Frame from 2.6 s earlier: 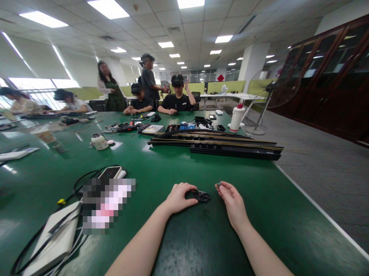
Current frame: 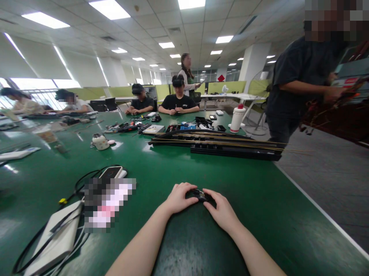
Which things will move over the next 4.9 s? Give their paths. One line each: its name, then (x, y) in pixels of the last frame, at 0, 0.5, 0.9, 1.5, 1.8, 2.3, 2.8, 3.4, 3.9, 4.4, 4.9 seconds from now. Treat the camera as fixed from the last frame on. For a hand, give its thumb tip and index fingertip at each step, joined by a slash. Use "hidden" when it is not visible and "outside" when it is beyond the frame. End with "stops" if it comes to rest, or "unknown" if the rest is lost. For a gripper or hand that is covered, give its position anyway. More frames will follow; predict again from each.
small gray mouse scroll wheel: hidden hidden hidden hidden hidden (208, 192) (212, 187) (216, 186) (217, 186) (218, 186) (212, 188)
right hand: (206, 202)/(202, 190) (206, 201)/(203, 191) (205, 203)/(202, 192) (204, 204)/(200, 200) (205, 201)/(202, 196) (209, 195)/(208, 190) (213, 191)/(214, 186) (218, 188)/(218, 185) (220, 187)/(220, 183) (219, 187)/(219, 183) (212, 191)/(212, 186)

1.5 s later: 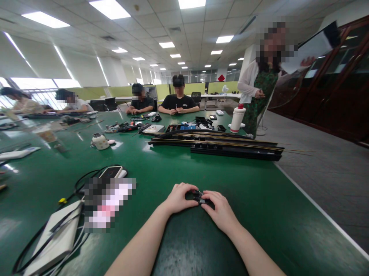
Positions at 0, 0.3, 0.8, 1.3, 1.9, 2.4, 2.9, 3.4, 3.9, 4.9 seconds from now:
small gray mouse scroll wheel: hidden hidden (208, 192) (212, 187) (216, 187) (217, 186) (217, 186) (211, 188) hidden hidden
right hand: (203, 204)/(200, 200) (205, 201)/(202, 196) (208, 195)/(208, 191) (213, 191)/(213, 187) (218, 188)/(218, 185) (220, 187)/(220, 183) (219, 187)/(219, 183) (212, 192)/(212, 186) (203, 202)/(199, 197) (207, 202)/(203, 189)

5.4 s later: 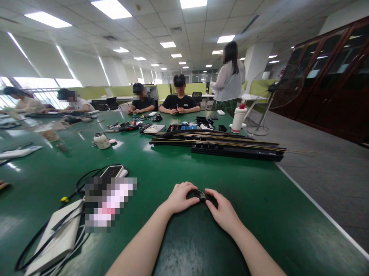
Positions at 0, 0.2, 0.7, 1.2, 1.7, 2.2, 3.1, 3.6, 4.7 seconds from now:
small gray mouse scroll wheel: hidden hidden hidden hidden (209, 191) (216, 186) (220, 186) (215, 187) hidden
left hand: (198, 201)/(198, 191) (198, 201)/(198, 191) (198, 206)/(197, 189) (198, 203)/(199, 191) (198, 204)/(198, 190) (198, 203)/(198, 191) (198, 203)/(198, 190) (198, 203)/(198, 190) (195, 200)/(194, 182)
right hand: (208, 201)/(204, 190) (208, 201)/(204, 192) (204, 204)/(202, 198) (205, 203)/(202, 198) (209, 195)/(209, 190) (217, 188)/(217, 185) (223, 187)/(220, 182) (217, 188)/(217, 185) (205, 203)/(201, 195)

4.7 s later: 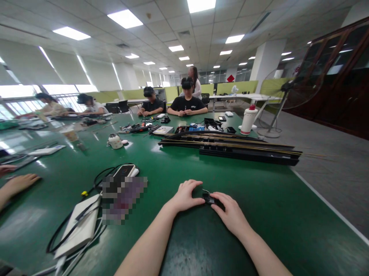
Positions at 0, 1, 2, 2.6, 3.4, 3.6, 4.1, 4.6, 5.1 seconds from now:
small gray mouse scroll wheel: hidden hidden hidden (220, 192) (228, 188) (229, 188) (229, 189) (227, 188) (217, 195)
left hand: (203, 201)/(202, 183) (208, 206)/(205, 185) (206, 206)/(207, 194) stops
right hand: (213, 204)/(209, 196) (215, 203)/(210, 194) (216, 201)/(214, 194) (221, 195)/(220, 189) (228, 190)/(229, 186) (229, 190)/(230, 186) (230, 190)/(231, 186) (227, 191)/(227, 187) (218, 199)/(217, 192)

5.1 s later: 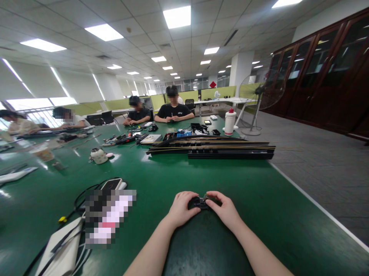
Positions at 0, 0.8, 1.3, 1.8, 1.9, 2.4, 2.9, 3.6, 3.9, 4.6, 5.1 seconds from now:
right hand: (207, 200)/(206, 194) (206, 205)/(202, 196) (210, 200)/(203, 197) (210, 200)/(203, 197) (210, 200)/(203, 197) (211, 200)/(203, 197) (210, 200)/(205, 194) (211, 201)/(206, 197) (205, 209)/(202, 199) (204, 211)/(201, 203) (205, 208)/(202, 202)

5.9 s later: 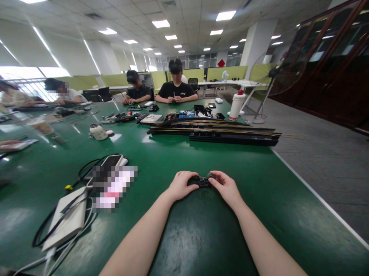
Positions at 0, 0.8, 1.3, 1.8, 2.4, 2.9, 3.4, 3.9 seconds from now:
small gray mouse scroll wheel: (210, 175) (215, 172) (217, 171) (217, 171) (216, 171) (215, 173) (207, 177) hidden
right hand: (209, 179)/(209, 174) (215, 174)/(217, 170) (216, 173)/(218, 170) (216, 173)/(218, 169) (216, 174)/(218, 169) (214, 174)/(215, 171) (208, 180)/(208, 174) (203, 188)/(200, 181)

